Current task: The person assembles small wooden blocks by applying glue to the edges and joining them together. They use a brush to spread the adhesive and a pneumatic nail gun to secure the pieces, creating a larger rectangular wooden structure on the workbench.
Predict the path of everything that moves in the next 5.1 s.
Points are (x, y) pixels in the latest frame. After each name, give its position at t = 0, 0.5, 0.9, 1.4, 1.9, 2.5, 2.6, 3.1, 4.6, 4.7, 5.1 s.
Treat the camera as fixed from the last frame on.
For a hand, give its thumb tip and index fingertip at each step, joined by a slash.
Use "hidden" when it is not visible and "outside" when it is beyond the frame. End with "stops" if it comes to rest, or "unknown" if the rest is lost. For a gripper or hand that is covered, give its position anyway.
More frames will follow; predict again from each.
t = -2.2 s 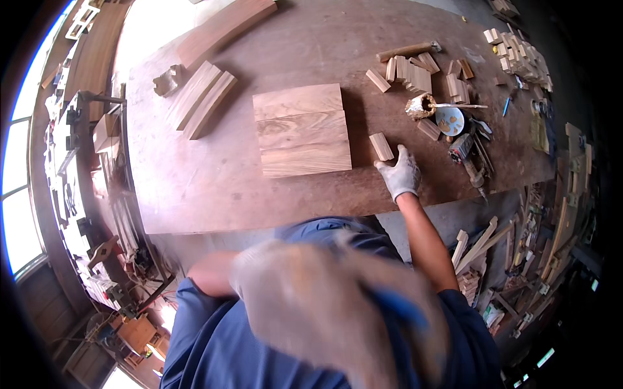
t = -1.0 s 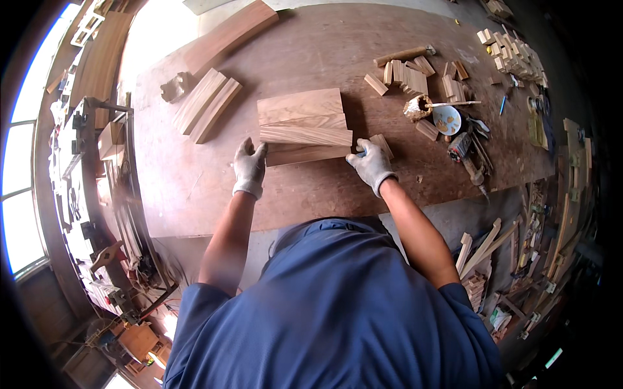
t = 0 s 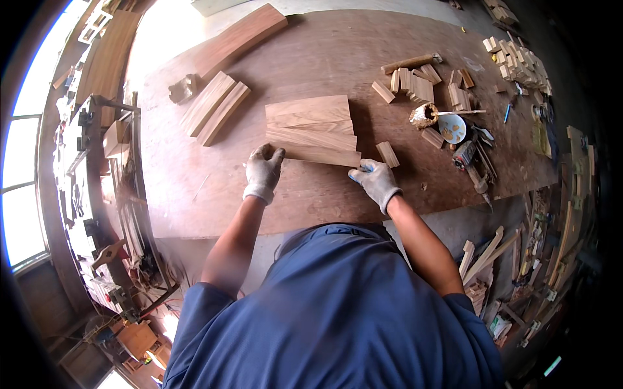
long wooden strip: (311, 138) (311, 138) (295, 126) (334, 112) (328, 113) (297, 107) (292, 108) stops
long wooden strip: (317, 155) (314, 141) (323, 144) (336, 131) stops
small wooden block: hidden hidden hidden hidden hidden hidden hidden (396, 158) (389, 170) stops
left hand: (280, 150)/(273, 150) (282, 140)/(264, 125) (327, 146)/(337, 117) (335, 144)/(349, 116) (349, 141)/(353, 117) (310, 116)/(312, 97) (322, 118)/(322, 95) (386, 185)/(385, 170) (388, 156)/(388, 149) (388, 158)/(388, 150) (380, 142)/(391, 147)
right hand: (350, 173)/(354, 168) (352, 169)/(358, 160) (389, 188)/(399, 175) (400, 198)/(408, 180) (399, 198)/(409, 179) (383, 169)/(393, 164) (383, 167)/(393, 165) (390, 165)/(395, 166) (437, 112)/(435, 113) (436, 112)/(433, 115) (455, 107)/(449, 118)

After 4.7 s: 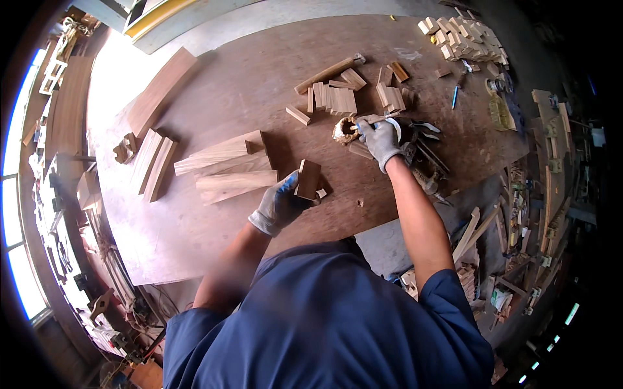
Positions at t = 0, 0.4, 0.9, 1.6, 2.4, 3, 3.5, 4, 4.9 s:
small wooden block: (308, 180) (306, 177) (305, 181) (307, 175) (316, 156) (312, 160) (311, 157) (309, 158) (302, 156)
wooden glue brush: (376, 120) (386, 118) (380, 117) (390, 129) (387, 144) (372, 147) (366, 169) (368, 167) (362, 198)
left hand: (307, 187)/(311, 175) (294, 174)/(311, 172) (303, 183)/(313, 177) (295, 169)/(314, 163) (303, 150)/(323, 149) (312, 165)/(323, 150) (299, 149)/(318, 146) (296, 150)/(316, 144) (292, 150)/(311, 143)
right hand: (359, 120)/(358, 123) (376, 112)/(375, 124) (366, 115)/(366, 123) (395, 122)/(388, 125) (405, 138)/(393, 137) (380, 142)/(371, 136) (369, 166)/(361, 161) (369, 164)/(360, 159) (363, 195)/(353, 190)

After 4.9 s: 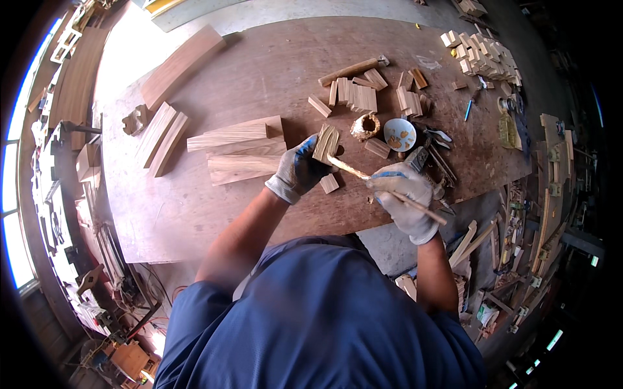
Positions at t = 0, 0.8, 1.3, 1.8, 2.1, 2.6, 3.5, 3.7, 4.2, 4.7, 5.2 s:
wooden glue brush: (387, 190) (389, 117) (405, 123) (400, 151) (391, 165) (399, 147) (389, 160) (382, 172) (380, 176) (380, 172) (396, 144)
left hand: (315, 138)/(333, 134) (329, 165)/(331, 143) (311, 144)/(329, 142) (310, 140)/(330, 139) (319, 149)/(331, 140) (310, 140)/(329, 137) (308, 138)/(327, 135) (310, 136)/(326, 136) (309, 136)/(326, 134) (317, 145)/(330, 139) (308, 142)/(328, 141)
right hand: (385, 188)/(375, 182) (376, 115)/(376, 115) (404, 118)/(399, 120) (408, 146)/(398, 142) (389, 163)/(380, 159) (402, 144)/(393, 140) (385, 163)/(381, 158) (375, 169)/(370, 163) (373, 174)/(367, 169) (376, 170)/(369, 166) (396, 142)/(388, 136)

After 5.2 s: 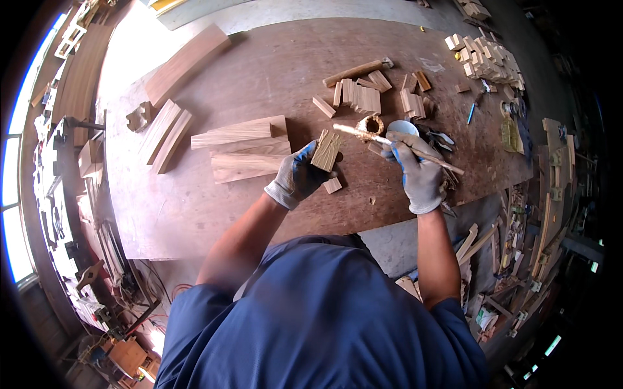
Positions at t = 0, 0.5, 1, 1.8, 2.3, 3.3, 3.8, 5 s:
long wooden strip: (251, 163) (251, 163) (251, 163) (251, 163) (251, 163) (241, 162) stops
small wooden block: (326, 150) (326, 150) (327, 153) (257, 157) (286, 162) (281, 164) stops
wooden glue brush: (399, 146) (396, 151) (391, 138) (394, 116) stops
gray pneumatic nail gun: (425, 162) (425, 162) (425, 162) (425, 162) (425, 162) (425, 162) (422, 165) (340, 152)
left hand: (312, 142)/(331, 141) (326, 154)/(333, 145) (312, 142)/(332, 143) (264, 172)/(262, 152) (279, 174)/(289, 153) (276, 170)/(281, 158) (276, 173)/(280, 156) (277, 177)/(281, 156)
right hand: (399, 143)/(391, 137) (401, 146)/(391, 142) (393, 140)/(386, 134) (378, 123)/(382, 124) (359, 191)/(366, 178) (407, 180)/(418, 167) (420, 181)/(429, 164) (329, 176)/(330, 169)

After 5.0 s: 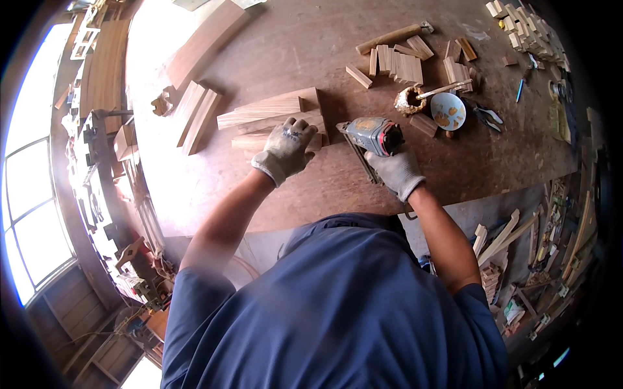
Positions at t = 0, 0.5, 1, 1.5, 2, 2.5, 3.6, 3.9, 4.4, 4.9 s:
small wooden block: (314, 142) (314, 142) (314, 141) (315, 141) (314, 141) (315, 141) (319, 133) (325, 133) (329, 132) (333, 129)
gray pneumatic nail gun: (372, 137) (362, 149) (359, 146) (357, 145) (357, 146) (359, 147) (286, 97) (233, 108) (241, 116) (233, 129)
left hand: (311, 154)/(314, 132) (310, 151)/(312, 135) (310, 151)/(313, 136) (310, 152)/(313, 137) (310, 151)/(314, 136) (310, 152)/(314, 136) (345, 139)/(342, 135) (349, 143)/(350, 135) (354, 142)/(354, 131) (360, 132)/(361, 122)
right hand: (366, 155)/(368, 146) (361, 167)/(362, 163) (359, 165)/(360, 158) (358, 165)/(359, 160) (358, 166)/(360, 160) (358, 167)/(358, 158) (340, 107)/(348, 102) (302, 107)/(308, 101) (299, 113)/(311, 104) (292, 121)/(306, 107)

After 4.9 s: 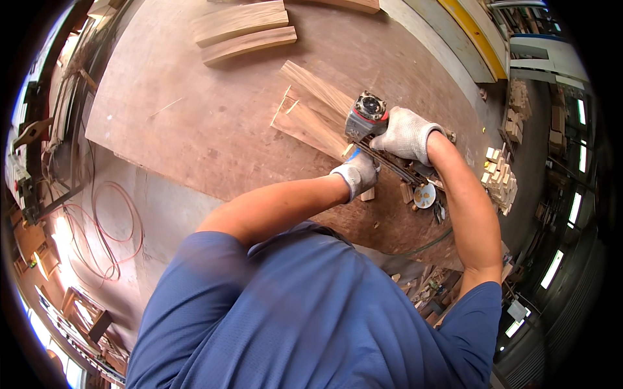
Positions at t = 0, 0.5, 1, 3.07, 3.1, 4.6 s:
long wooden strip: (319, 128) (319, 128) (319, 128) (311, 121) (310, 120) (292, 198)
small wooden block: (349, 150) (348, 152) (348, 152) (347, 137) (348, 137) (307, 165)
gray pneumatic nail gun: (367, 119) (359, 115) (354, 114) (410, 232) (409, 232) (412, 237)
left hand: (372, 170)/(374, 161) (371, 173)/(373, 164) (369, 179)/(369, 173) (326, 142)/(345, 135) (326, 141)/(345, 135) (304, 189)/(304, 165)
right hand: (379, 143)/(386, 138) (373, 140)/(381, 141) (373, 139)/(381, 138) (396, 238)/(407, 237) (395, 238)/(406, 237) (361, 230)/(377, 216)

